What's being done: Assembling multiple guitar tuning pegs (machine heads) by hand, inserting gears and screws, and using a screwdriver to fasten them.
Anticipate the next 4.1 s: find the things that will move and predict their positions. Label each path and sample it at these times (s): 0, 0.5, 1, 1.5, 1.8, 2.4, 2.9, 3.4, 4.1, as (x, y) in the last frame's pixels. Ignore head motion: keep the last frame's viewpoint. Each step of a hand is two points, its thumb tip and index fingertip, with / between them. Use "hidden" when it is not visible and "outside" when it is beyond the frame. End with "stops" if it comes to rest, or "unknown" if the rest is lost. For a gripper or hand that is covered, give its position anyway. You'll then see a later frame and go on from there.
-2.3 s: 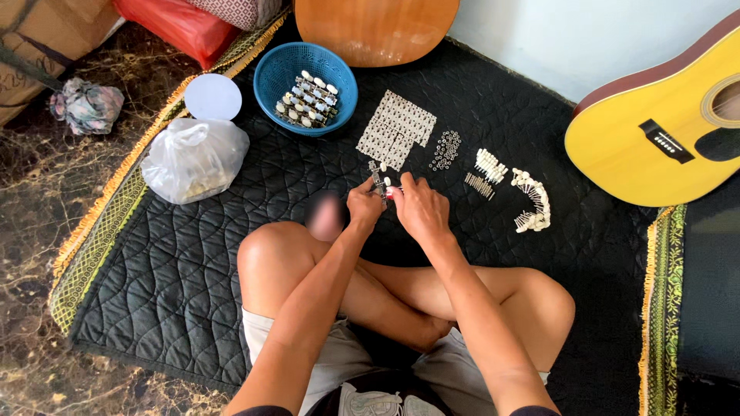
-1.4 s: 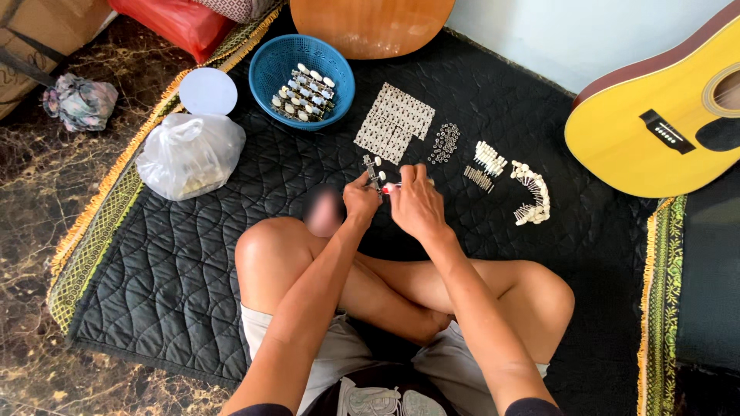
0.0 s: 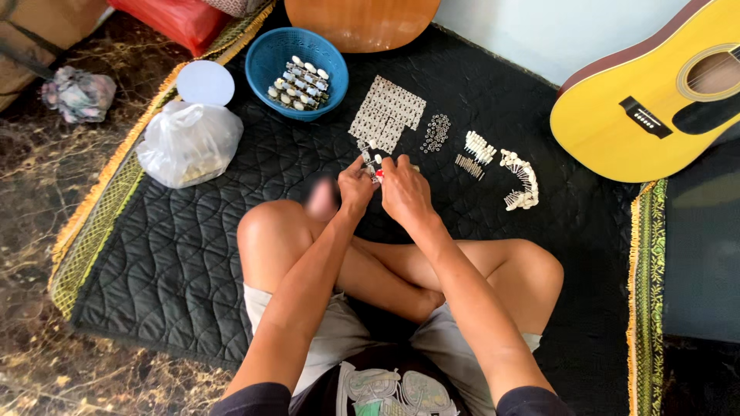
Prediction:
assembled three-peg tuner strip: (370, 165) (343, 155) (340, 162) (325, 160) (319, 162) (330, 150) (340, 160) (336, 166) (341, 172)
stars-and-stripes screwdriver: (383, 173) (370, 176) (369, 178) (346, 178) (340, 180) (346, 185) (350, 190) (346, 208) (364, 193)
left hand: (366, 171)/(364, 155) (351, 156)/(330, 146) (346, 167)/(344, 156) (327, 170)/(327, 160) (325, 172)/(326, 163) (330, 149)/(336, 151) (336, 157)/(340, 159) (333, 163)/(338, 165) (330, 167)/(339, 168)
right hand: (386, 182)/(388, 172) (377, 193)/(373, 178) (373, 189)/(371, 177) (355, 184)/(349, 175) (347, 185)/(343, 178) (347, 181)/(348, 173) (353, 189)/(357, 188) (350, 191)/(349, 197) (361, 189)/(369, 179)

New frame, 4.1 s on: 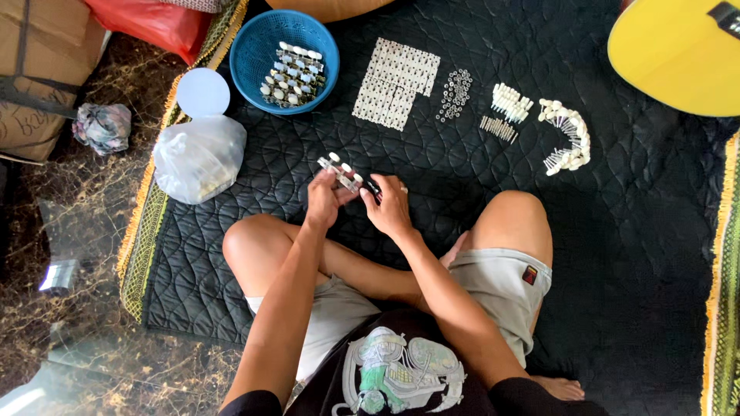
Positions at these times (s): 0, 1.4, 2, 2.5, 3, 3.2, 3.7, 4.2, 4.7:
assembled three-peg tuner strip: (340, 174) (349, 147) (316, 81) (299, 62) (299, 61) stops
stars-and-stripes screwdriver: (371, 188) hidden (394, 212) stops
metal tuner base plate: (406, 112) (406, 112) (406, 112) (406, 112) (406, 112) (406, 112) (413, 111) (407, 111) (408, 157)
left hand: (331, 168)/(341, 167) (258, 262)/(227, 250) (235, 225)/(228, 219) (306, 143)/(303, 141) (317, 139)/(311, 142) (313, 136)/(308, 137) (316, 131)/(311, 137) (315, 134)/(312, 139) (314, 141)/(312, 142)
right hand: (362, 191)/(370, 178) (364, 155)/(361, 155) (333, 89)/(331, 88) (306, 88)/(305, 81) (302, 76)/(300, 76) (300, 73)/(298, 75) (408, 113)/(411, 112) (409, 119)/(412, 121) (412, 165)/(411, 170)

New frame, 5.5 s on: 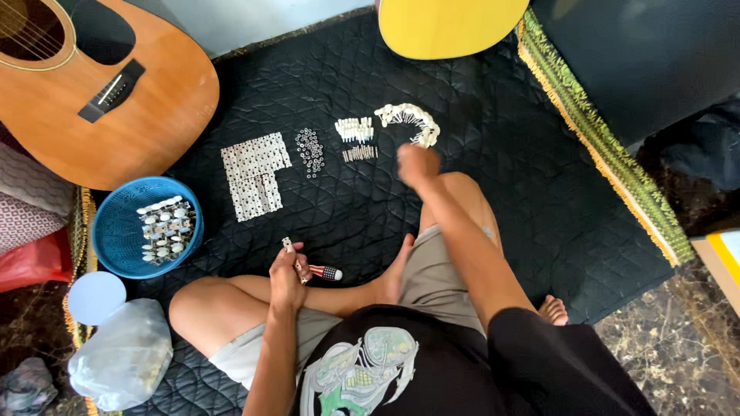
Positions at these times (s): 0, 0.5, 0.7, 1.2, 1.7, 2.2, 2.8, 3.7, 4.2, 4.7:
tuning key with white knob: hidden hidden hidden hidden (415, 159) (385, 168) (305, 238) (304, 246) stops
left hand: (291, 249)/(302, 245) (299, 249)/(305, 242) (299, 248)/(306, 243) (301, 250)/(306, 243) (300, 251)/(305, 243) (299, 252)/(307, 243) (307, 252)/(316, 250) (300, 248)/(316, 261) stops
right hand: (406, 163)/(404, 165) (424, 151)/(422, 150) (424, 152)/(422, 152) (420, 158)/(422, 154) (421, 157)/(417, 157) (386, 174)/(387, 168) (309, 239)/(303, 235) (308, 248)/(300, 248) (312, 249)/(308, 252) (308, 246)/(306, 243)

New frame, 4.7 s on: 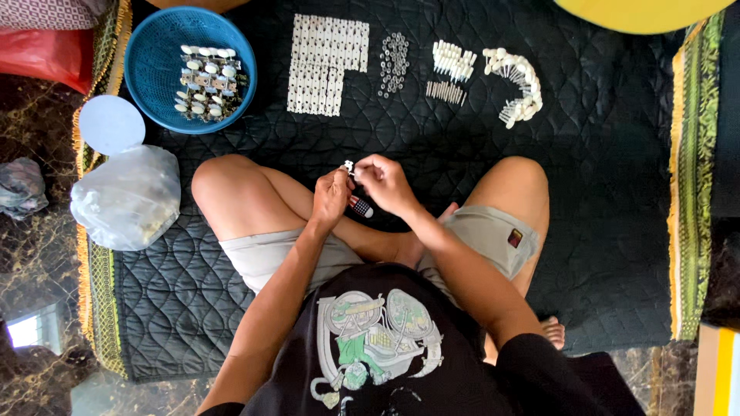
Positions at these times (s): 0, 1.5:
right hand: (357, 172)/(356, 168) (358, 176)/(357, 186)

